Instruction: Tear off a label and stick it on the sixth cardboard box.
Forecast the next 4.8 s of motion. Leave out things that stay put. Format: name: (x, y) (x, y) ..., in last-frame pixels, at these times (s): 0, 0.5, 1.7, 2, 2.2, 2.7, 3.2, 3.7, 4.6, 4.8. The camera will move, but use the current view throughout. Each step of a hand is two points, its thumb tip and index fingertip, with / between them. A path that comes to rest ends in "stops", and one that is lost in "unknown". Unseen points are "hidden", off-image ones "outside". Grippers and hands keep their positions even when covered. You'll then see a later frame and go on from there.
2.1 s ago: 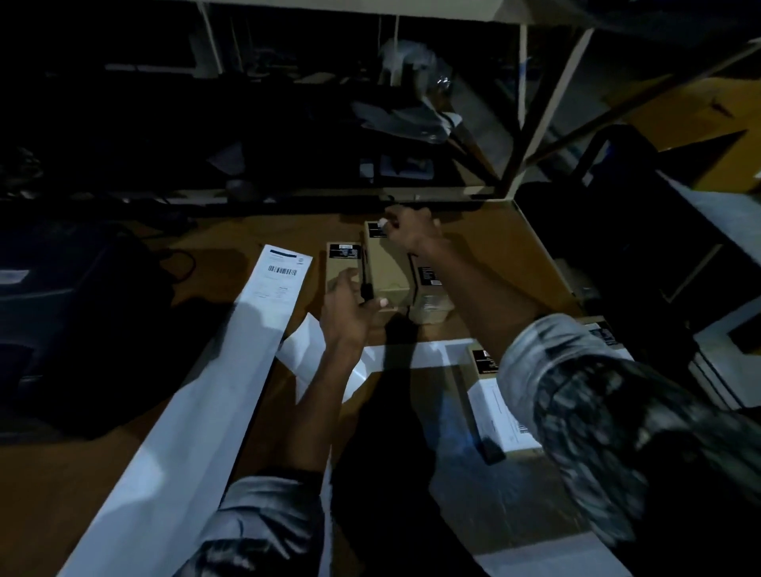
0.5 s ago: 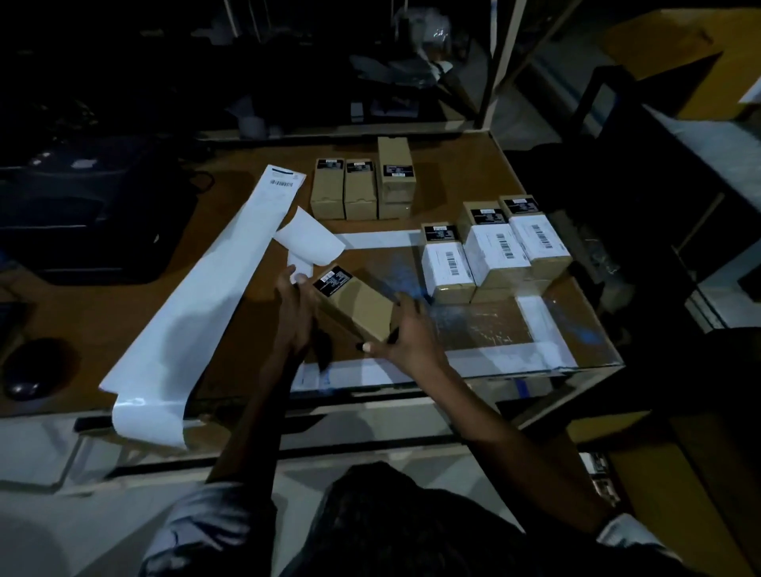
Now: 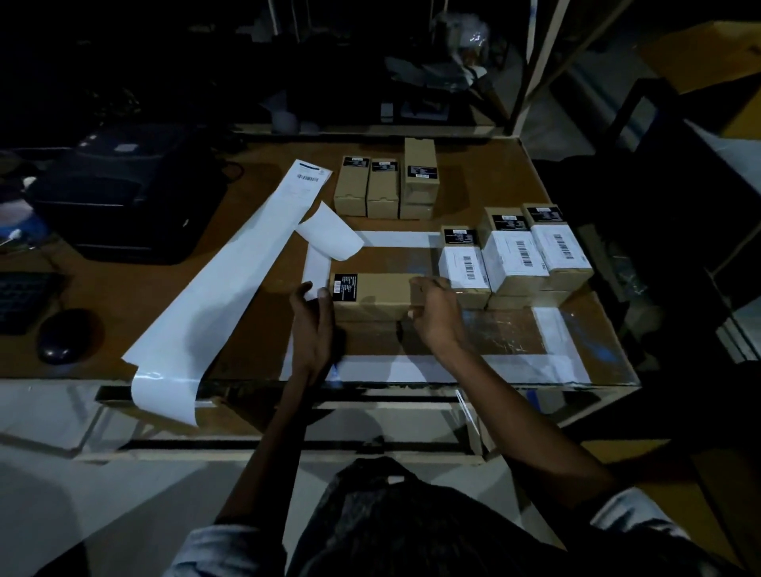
brown cardboard box with black sticker: (378, 296) (364, 290) stops
long white label backing strip: (220, 292) (220, 292) (264, 271) (257, 257) (247, 250) (273, 318) (264, 336) (251, 340) stops
white barcode shipping label: (302, 186) (302, 186) (288, 164) (295, 132) (287, 113) (277, 256) (274, 275) (268, 277) (263, 283) (269, 282)
left hand: (325, 292)/(314, 283) (287, 265)/(279, 265) (240, 222)/(240, 213) (195, 176)/(209, 200) (207, 186)/(241, 213) (225, 171)/(268, 198) (250, 281)/(262, 268) (249, 295)/(255, 289) (242, 288)/(246, 291) (243, 289)/(243, 288)
right hand: (416, 315)/(412, 281) (331, 258)/(338, 243) (270, 191)/(278, 185) (274, 142)/(275, 132) (262, 125)/(266, 116) (258, 278)/(258, 265) (250, 299)/(252, 289) (242, 304)/(248, 300) (243, 312)/(244, 301) (244, 314)/(238, 298)

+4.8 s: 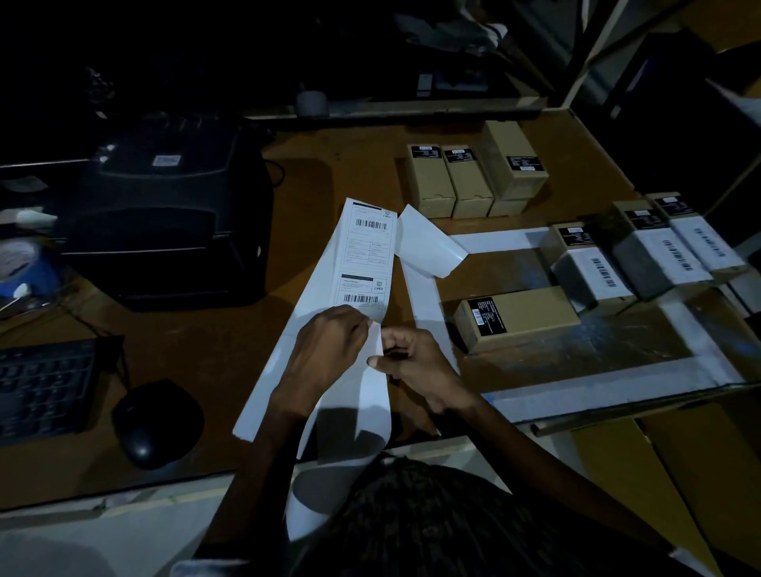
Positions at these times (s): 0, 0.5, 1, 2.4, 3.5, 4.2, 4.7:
long white label backing strip: (352, 378) (354, 359) (355, 341) (316, 340) stops
white barcode shipping label: (358, 307) (348, 272) (329, 207) (504, 293) (570, 305) (531, 317) (539, 317)
left hand: (360, 329)/(356, 327) (307, 243)/(307, 262) (260, 136)/(251, 151) (485, 287)/(464, 238) (573, 257)/(551, 267) (524, 272)/(507, 279) (535, 279)/(516, 287)
right hand: (374, 361)/(366, 344) (374, 370)/(385, 326) (373, 366)/(385, 330) (505, 308)/(502, 290) (572, 323)/(569, 330) (545, 337)/(573, 330) (555, 330)/(554, 332)

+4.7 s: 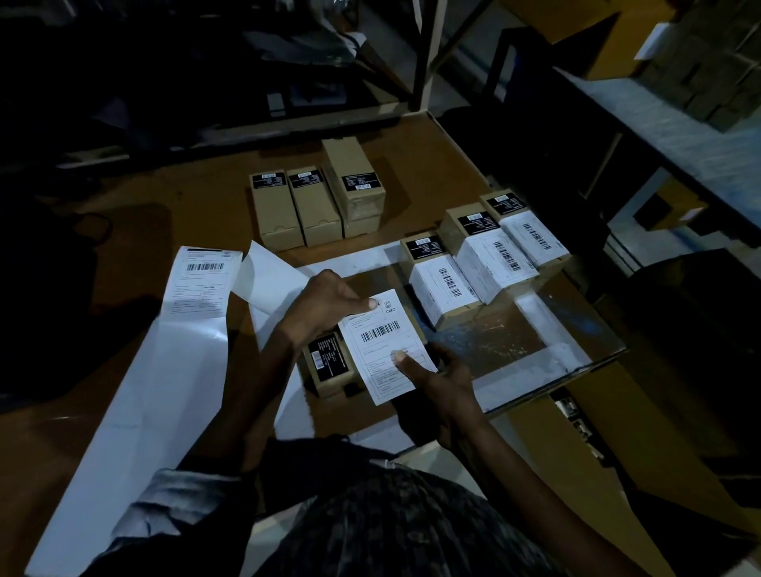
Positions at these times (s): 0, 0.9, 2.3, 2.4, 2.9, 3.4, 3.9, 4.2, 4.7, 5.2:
brown cardboard box with black sticker: (363, 350) (363, 350) (358, 342) (357, 343) (365, 345) (363, 348) (367, 351) (369, 348) (367, 349) (382, 350)
white barcode shipping label: (385, 345) (386, 348) (375, 347) (375, 344) (380, 350) (381, 360) (389, 362) (392, 358) (393, 358) (387, 350)
left hand: (376, 304)/(363, 315) (377, 309)/(370, 312) (352, 319)/(325, 285) (348, 321)/(324, 285) (341, 322)/(326, 290) (358, 326)/(356, 319) (356, 323)/(349, 325) (356, 321)/(350, 323) (353, 324)/(351, 319) (388, 361)/(365, 336)
right hand: (393, 360)/(404, 357) (393, 364)/(411, 354) (352, 352)/(371, 301) (347, 367)/(358, 318) (372, 343)/(382, 303) (382, 327)/(361, 316) (378, 328)/(353, 320) (395, 303)/(392, 303) (420, 297)/(398, 296) (400, 349)/(392, 317)

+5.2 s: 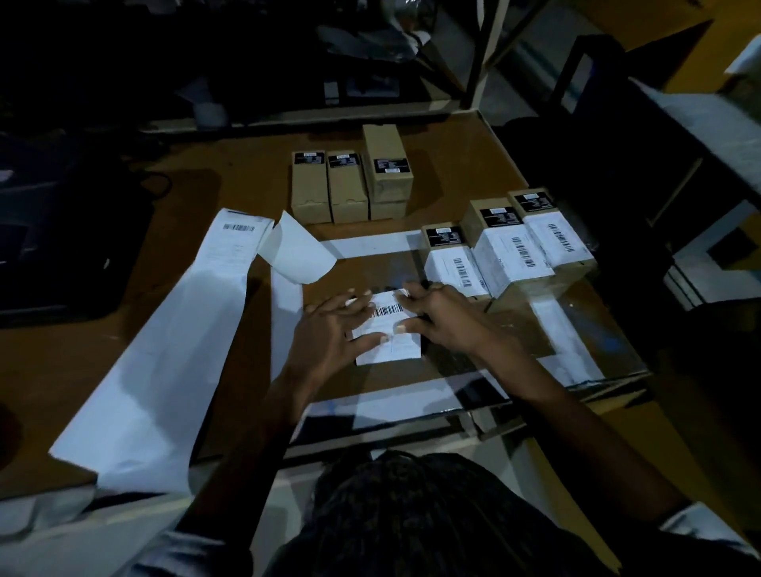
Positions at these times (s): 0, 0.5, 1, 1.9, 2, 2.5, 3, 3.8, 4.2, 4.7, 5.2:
brown cardboard box with black sticker: (380, 324) (379, 314) (369, 286) (363, 281) (362, 281) (357, 278) (355, 275) (356, 272) (355, 272) (356, 277) (372, 313)
white barcode shipping label: (386, 326) (383, 318) (374, 287) (370, 273) (370, 273) (365, 273) (364, 271) (362, 269) (360, 269) (363, 272) (381, 316)
left hand: (384, 334)/(369, 310) (379, 324)/(367, 295) (371, 285)/(348, 271) (369, 288)/(363, 255) (365, 290)/(362, 253) (359, 295)/(346, 262) (357, 292)/(327, 240) (348, 284)/(327, 239) (354, 293)/(326, 238) (356, 295)/(329, 237) (356, 331)/(351, 254)
right hand: (400, 327)/(399, 297) (408, 329)/(398, 298) (399, 287)/(383, 274) (382, 279)/(380, 259) (388, 283)/(381, 258) (361, 300)/(367, 256) (358, 281)/(371, 249) (337, 286)/(353, 259) (345, 278)/(357, 255) (389, 293)/(411, 257) (399, 322)/(412, 301)

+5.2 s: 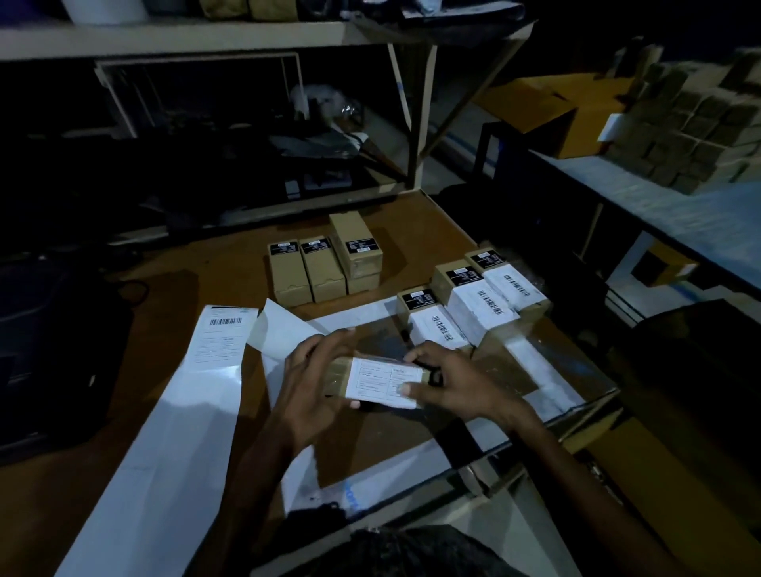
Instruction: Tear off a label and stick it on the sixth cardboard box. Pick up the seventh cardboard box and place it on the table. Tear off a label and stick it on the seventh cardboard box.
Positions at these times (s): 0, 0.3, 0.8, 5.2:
brown cardboard box with black sticker: (375, 381) (397, 365) (430, 312) (438, 314)
brown cardboard box with black sticker: (289, 272) (289, 272) (289, 272) (345, 396)
white barcode shipping label: (383, 382) (402, 365) (437, 316) (438, 313)
left hand: (361, 401)/(350, 330) (365, 375)/(356, 315) (422, 335)/(423, 315) (301, 403)/(295, 438)
right hand: (400, 384)/(406, 363) (427, 386)/(454, 336) (435, 349)/(464, 340) (387, 404)/(366, 349)

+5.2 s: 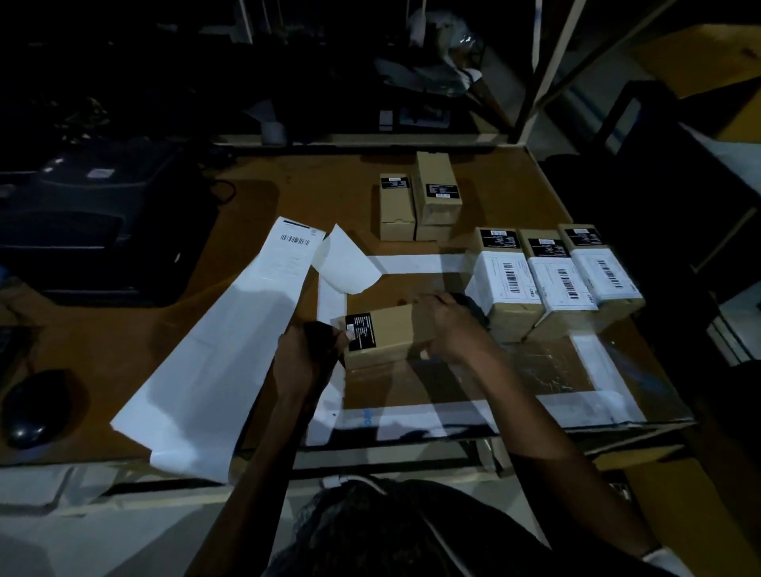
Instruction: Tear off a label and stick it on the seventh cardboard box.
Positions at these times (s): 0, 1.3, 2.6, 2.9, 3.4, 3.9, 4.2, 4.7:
long white label backing strip: (220, 357) (218, 299) (242, 360) (243, 363) (243, 366) (243, 345) (246, 339) (251, 335)
white barcode shipping label: (288, 251) (241, 155) (243, 297) (242, 303) (242, 305) (238, 282) (215, 253) (157, 177)
left hand: (344, 328)/(331, 357) (231, 254)/(225, 237) (264, 330)/(270, 321) (266, 341)/(272, 326) (262, 331)/(267, 331) (216, 264)/(224, 278) (171, 219)/(180, 227) (120, 167)/(131, 177)
right hand: (425, 355)/(418, 296) (266, 179)/(269, 157) (264, 340)/(279, 321) (266, 360)/(279, 326) (269, 361)/(282, 329) (276, 353)/(274, 305) (274, 352)/(282, 305) (265, 349)/(285, 328)

